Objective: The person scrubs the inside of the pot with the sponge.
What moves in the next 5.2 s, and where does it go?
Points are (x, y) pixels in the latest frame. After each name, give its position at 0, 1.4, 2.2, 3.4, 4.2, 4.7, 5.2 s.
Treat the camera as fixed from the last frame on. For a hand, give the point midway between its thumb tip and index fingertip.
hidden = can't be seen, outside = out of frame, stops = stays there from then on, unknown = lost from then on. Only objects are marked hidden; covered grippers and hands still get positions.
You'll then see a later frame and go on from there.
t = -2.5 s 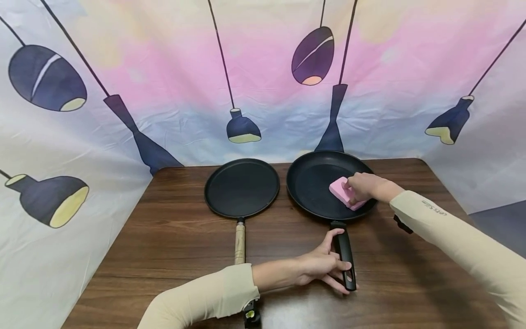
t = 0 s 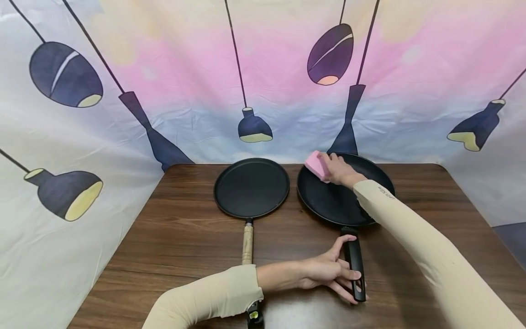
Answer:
pink sponge: (318, 165) (355, 202) (349, 173) (353, 199) (354, 207) (342, 173) (344, 210)
right hand: (315, 167) (351, 205) (348, 176) (350, 200) (353, 205) (340, 176) (342, 209)

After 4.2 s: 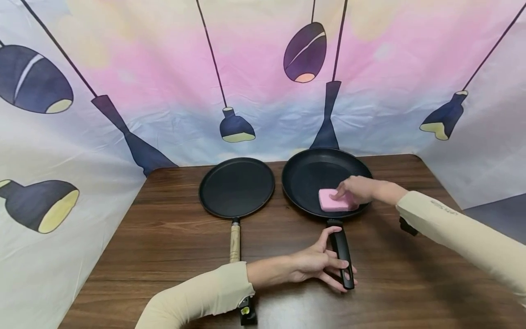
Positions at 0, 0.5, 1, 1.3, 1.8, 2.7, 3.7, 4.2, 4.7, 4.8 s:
pink sponge: (336, 200) (324, 168) (327, 204) (316, 172) (317, 182) (318, 200) (341, 204) (353, 205) (296, 190) (295, 182)
right hand: (335, 198) (323, 171) (325, 203) (314, 177) unknown

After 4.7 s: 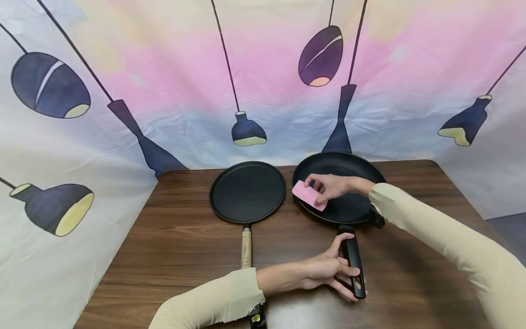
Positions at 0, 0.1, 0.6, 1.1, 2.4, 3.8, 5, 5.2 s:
pink sponge: (309, 195) (307, 186) (313, 165) (332, 162) (326, 202) (335, 211) (354, 162) (351, 160)
right hand: (305, 195) (303, 189) (313, 169) (332, 164) (320, 206) (327, 210) (354, 158) (351, 156)

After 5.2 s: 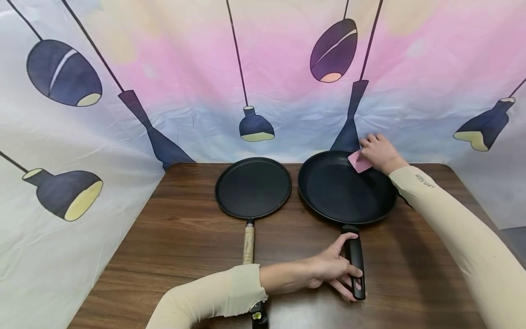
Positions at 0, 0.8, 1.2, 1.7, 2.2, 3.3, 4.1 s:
pink sponge: (360, 161) (345, 177) (346, 178) (346, 178) (345, 187) (324, 177) (351, 199)
left hand: (356, 256) (362, 256) (363, 257) (365, 259) (370, 258) (372, 264) (375, 263)
right hand: (360, 157) (340, 179) (338, 180) (338, 180) (339, 190) (319, 180) (344, 201)

